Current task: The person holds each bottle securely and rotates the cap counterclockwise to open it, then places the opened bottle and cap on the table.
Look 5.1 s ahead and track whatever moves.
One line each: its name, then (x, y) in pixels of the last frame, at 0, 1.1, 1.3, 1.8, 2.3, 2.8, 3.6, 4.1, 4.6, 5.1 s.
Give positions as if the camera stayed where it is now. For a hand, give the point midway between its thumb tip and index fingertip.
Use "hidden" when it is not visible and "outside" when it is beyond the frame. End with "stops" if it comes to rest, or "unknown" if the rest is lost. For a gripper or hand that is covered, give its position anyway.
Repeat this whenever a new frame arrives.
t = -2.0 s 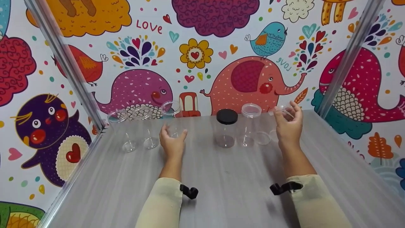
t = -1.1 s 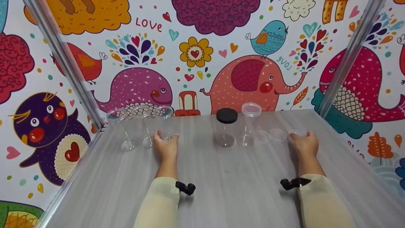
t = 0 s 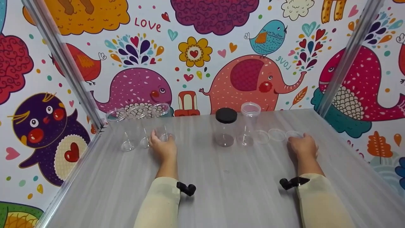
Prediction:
wide clear plastic jar: (225, 132) (225, 132) (225, 132) (223, 133) (218, 133) (211, 138) (223, 144) stops
black lid with white lining: (226, 115) (226, 115) (226, 116) (224, 117) (220, 116) (216, 122) (233, 129) stops
left hand: (162, 136) (217, 134) (220, 134) (222, 136) (217, 136) (210, 142) (222, 149) (226, 152) stops
right hand: (299, 139) (296, 128) (294, 127) (285, 122) (276, 111) (254, 113) (230, 131) (229, 133) (232, 135) (232, 129)

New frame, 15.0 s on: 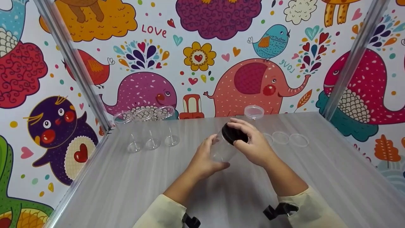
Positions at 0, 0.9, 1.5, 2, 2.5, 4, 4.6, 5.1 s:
wide clear plastic jar: (223, 148) (222, 147) (204, 138) (194, 134) (192, 128) stops
black lid with white lining: (235, 134) (236, 133) (232, 131) (229, 134) (229, 134) (293, 149) (295, 153) (295, 154)
left hand: (224, 152) (222, 152) (205, 145) (193, 142) (192, 136) (189, 136) stops
right hand: (230, 135) (229, 133) (230, 131) (229, 133) (229, 132) (295, 150) (296, 154) (283, 137)

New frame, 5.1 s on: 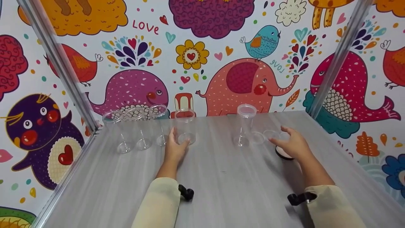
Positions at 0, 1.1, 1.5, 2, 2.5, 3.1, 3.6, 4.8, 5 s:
tall clear plastic jar: (244, 129) (246, 131) (241, 133) (231, 141) (222, 140) (221, 139) (224, 142) stops
clear plastic lid: (247, 111) (247, 111) (243, 111) (233, 111) (225, 112) (222, 113) (231, 120) stops
left hand: (181, 136) (178, 141) (179, 142) (194, 139) (214, 143) (219, 141) (220, 145) stops
right hand: (274, 135) (248, 120) (243, 121) (233, 122) (226, 124) (223, 125) (227, 122) stops

